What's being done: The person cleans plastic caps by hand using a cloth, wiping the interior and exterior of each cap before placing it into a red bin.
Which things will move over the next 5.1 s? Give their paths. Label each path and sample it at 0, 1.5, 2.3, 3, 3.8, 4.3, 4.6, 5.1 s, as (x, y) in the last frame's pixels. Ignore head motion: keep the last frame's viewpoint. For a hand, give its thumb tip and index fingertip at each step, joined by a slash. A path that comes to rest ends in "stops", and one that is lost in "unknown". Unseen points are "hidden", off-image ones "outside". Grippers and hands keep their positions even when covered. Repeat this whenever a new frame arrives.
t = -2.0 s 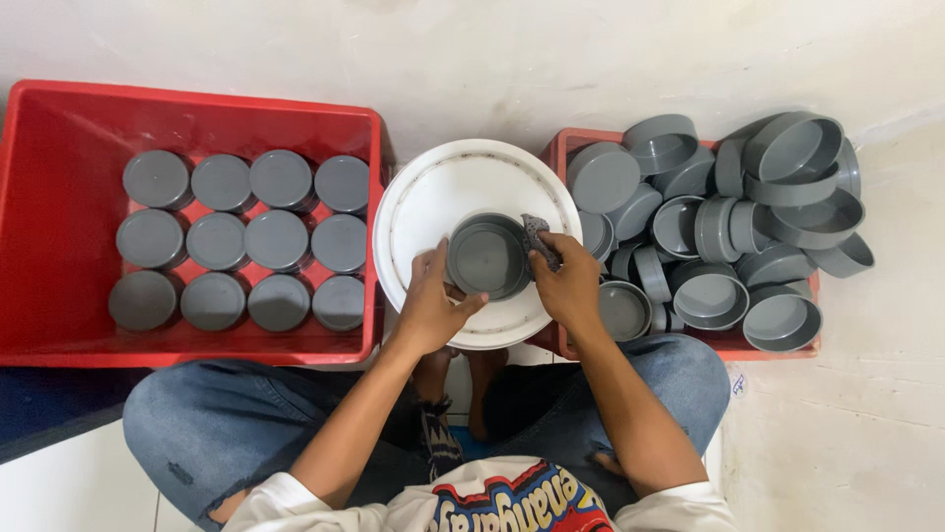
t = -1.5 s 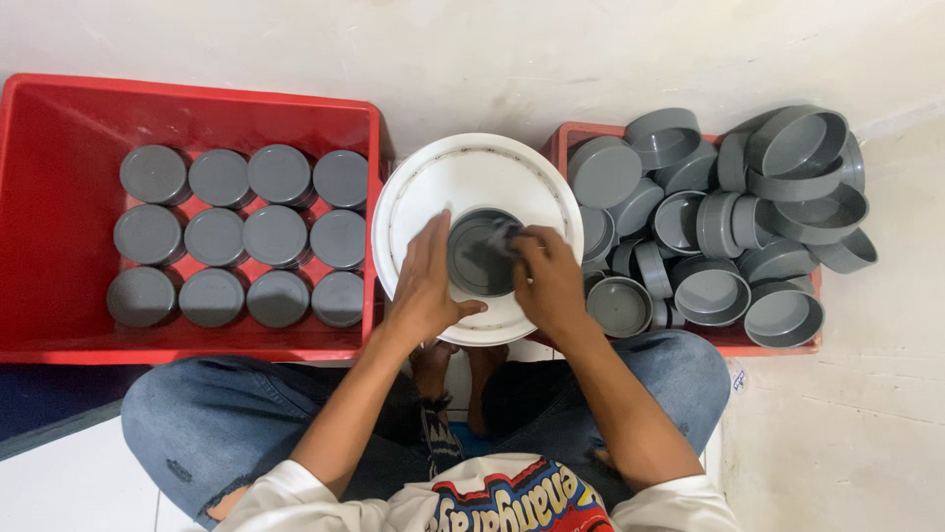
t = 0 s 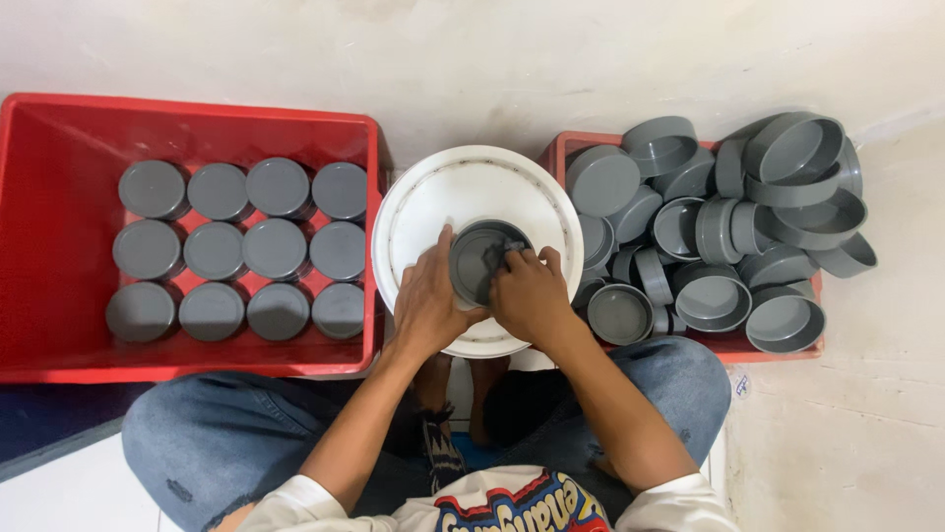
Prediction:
purple patterned cloth: (502, 257) (504, 266) (469, 276) (507, 250) (469, 259) (476, 249) (497, 271) (476, 257)
right hand: (493, 284)/(505, 285) (512, 295)/(511, 295) (490, 298)/(459, 295) (518, 290)/(511, 279) (488, 275)/(468, 242) (496, 285)/(468, 247) (521, 283)/(511, 274) (490, 294)/(462, 281)

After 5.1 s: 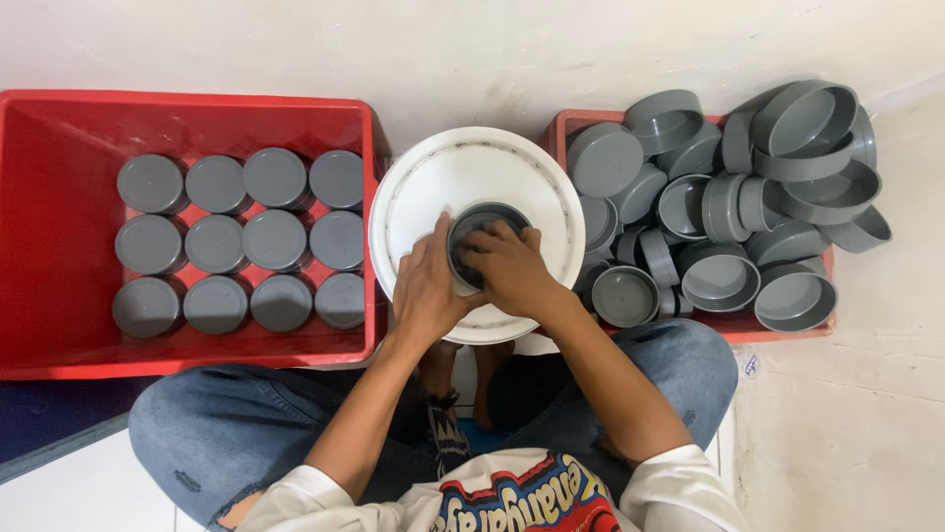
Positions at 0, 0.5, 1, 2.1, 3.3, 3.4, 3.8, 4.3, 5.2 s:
purple patterned cloth: (475, 241) (495, 263) (489, 233) (469, 257) (481, 229) (494, 229) (490, 254) (482, 277) (467, 253)
left hand: (491, 298)/(442, 214) (492, 300)/(441, 212) (492, 298)/(444, 212) (487, 294)/(446, 215) (493, 297)/(448, 215) (493, 295)/(446, 214) (469, 293)/(444, 215) (473, 295)/(444, 218) (488, 298)/(447, 217)
right hand: (490, 277)/(462, 265) (520, 282)/(508, 281) (507, 272)/(478, 248) (482, 281)/(465, 283) (482, 252)/(478, 234) (479, 253)/(488, 235) (466, 292)/(476, 292) (476, 298)/(481, 297) (487, 288)/(463, 281)

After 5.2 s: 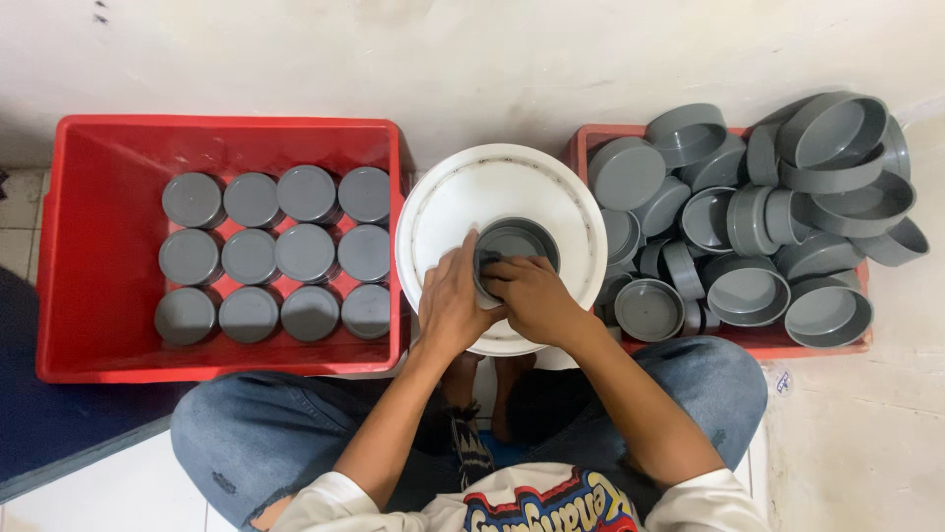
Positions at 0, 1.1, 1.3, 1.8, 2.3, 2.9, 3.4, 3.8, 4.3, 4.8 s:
gray plastic cap: (517, 262) (515, 259) (513, 259) (516, 262) (515, 261) (517, 246) (511, 254) (508, 248) (511, 245) (507, 235)
purple patterned cloth: (490, 266) (506, 241) (522, 268) (497, 248) (514, 283) (595, 215) (525, 212) (524, 219) (541, 247) (507, 299)
left hand: (511, 310)/(470, 230) (516, 309)/(472, 228) (520, 308)/(470, 227) (509, 310)/(471, 232) (515, 311)/(476, 233) (509, 277)/(502, 258) (490, 281)/(498, 286) (483, 277)/(492, 280) (486, 275)/(494, 279) (499, 281)/(508, 279)
right hand: (510, 300)/(486, 293) (507, 279)/(503, 253) (534, 295)/(535, 287) (503, 287)/(492, 283) (530, 295)/(529, 297) (607, 236)/(602, 225) (554, 239)/(522, 203) (542, 255)/(504, 237) (528, 267)/(512, 231) (510, 309)/(502, 293)

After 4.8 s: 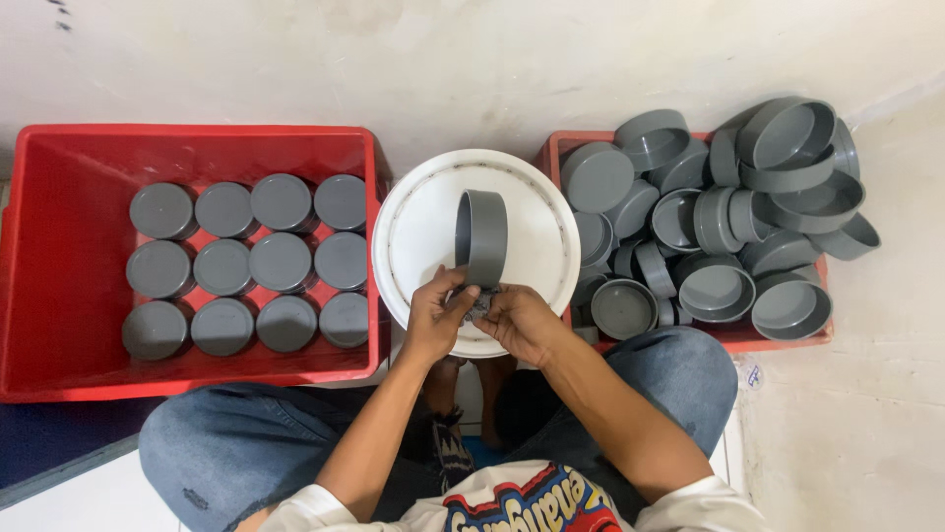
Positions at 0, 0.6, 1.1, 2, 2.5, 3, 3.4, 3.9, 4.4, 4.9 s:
gray plastic cap: (481, 239) (465, 242) (495, 264) (480, 258) stops
purple patterned cloth: (484, 303) (481, 292) (523, 236) (523, 256) (516, 242) (522, 257) (510, 262) (502, 234) (513, 258) (482, 274)
left hand: (476, 285)/(484, 283) (453, 282)/(474, 290) (472, 296)/(483, 297) (443, 292)/(436, 248) (477, 300)/(445, 238) (482, 304)/(446, 236) (482, 311)/(443, 235) (479, 303)/(431, 222) (480, 307)/(429, 223) (462, 293)/(421, 224)
right hand: (487, 313)/(479, 297) (487, 285)/(485, 296) (541, 237)/(545, 245) (529, 246)/(529, 253) (517, 245)/(515, 241) (545, 234)/(533, 248) (541, 231)/(535, 216) (466, 292)/(477, 244) (478, 317)/(495, 266) (446, 340)/(459, 290)

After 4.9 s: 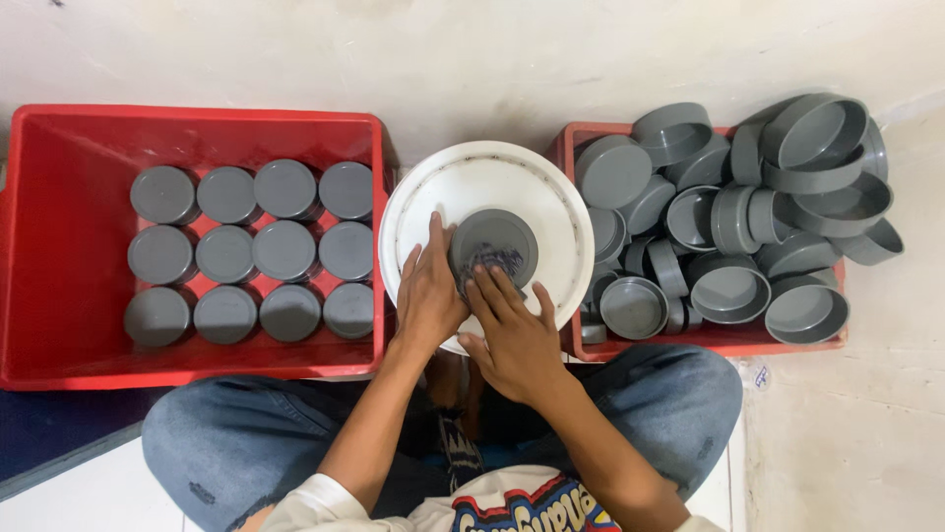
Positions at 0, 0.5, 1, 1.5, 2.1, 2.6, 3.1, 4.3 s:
purple patterned cloth: (493, 270) (498, 216) (512, 220) (525, 257) (501, 272) (492, 213) (498, 220) (559, 263)
left hand: (471, 288)/(431, 216) (477, 293)/(433, 215) (481, 295)/(435, 217) (490, 302)/(435, 217) (481, 292)/(431, 219) (476, 288)/(435, 220) (477, 292)/(435, 219) (470, 307)/(461, 243)
right hand: (456, 338)/(469, 285) (466, 273)/(480, 230) (469, 273)/(487, 231) (491, 308)/(504, 266) (473, 335)/(482, 289) (458, 275)/(470, 228) (462, 278)/(475, 231) (499, 310)/(497, 258)

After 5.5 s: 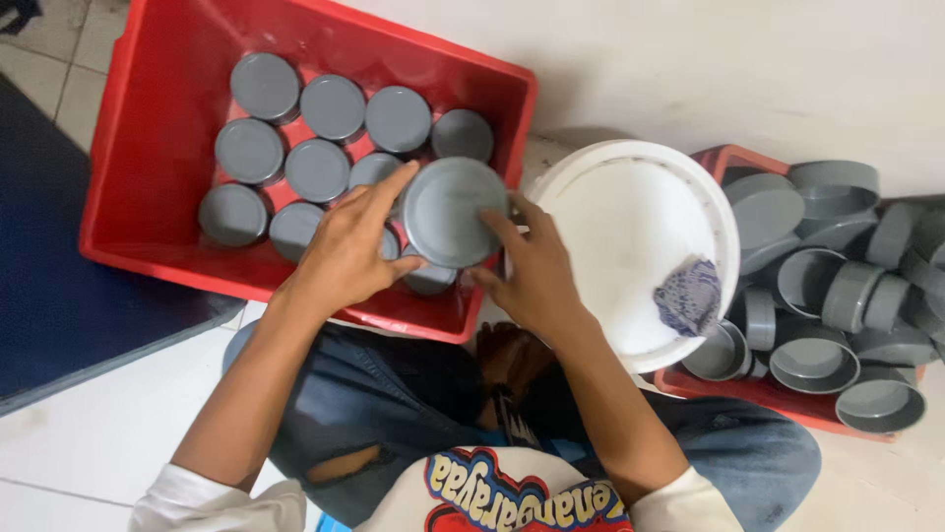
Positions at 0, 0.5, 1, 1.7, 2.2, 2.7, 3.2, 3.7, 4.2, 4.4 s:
gray plastic cap: (455, 213) (417, 254) (422, 270) (428, 269) (435, 273) stops
gray plastic cap: (715, 352) (715, 352) (715, 352) (715, 352) (715, 352) (715, 352) (715, 352) (701, 338) (792, 339) (830, 343)
left hand: (412, 270)/(412, 167) (396, 293)/(405, 227) (404, 281)/(405, 249) (411, 275)/(417, 254) (435, 277)/(433, 205) (682, 353)/(745, 287) (697, 352)/(705, 319) (674, 333)/(669, 319) (750, 333)/(763, 306) (820, 344)/(815, 305)
right hand: (476, 272)/(487, 211) (435, 299)/(419, 218) (443, 301)/(425, 242) (451, 288)/(431, 238) (445, 269)/(447, 227) (707, 319)/(742, 293) (784, 379)/(787, 366) (742, 358)/(741, 349) (826, 378)/(836, 358) (837, 385)/(860, 365)

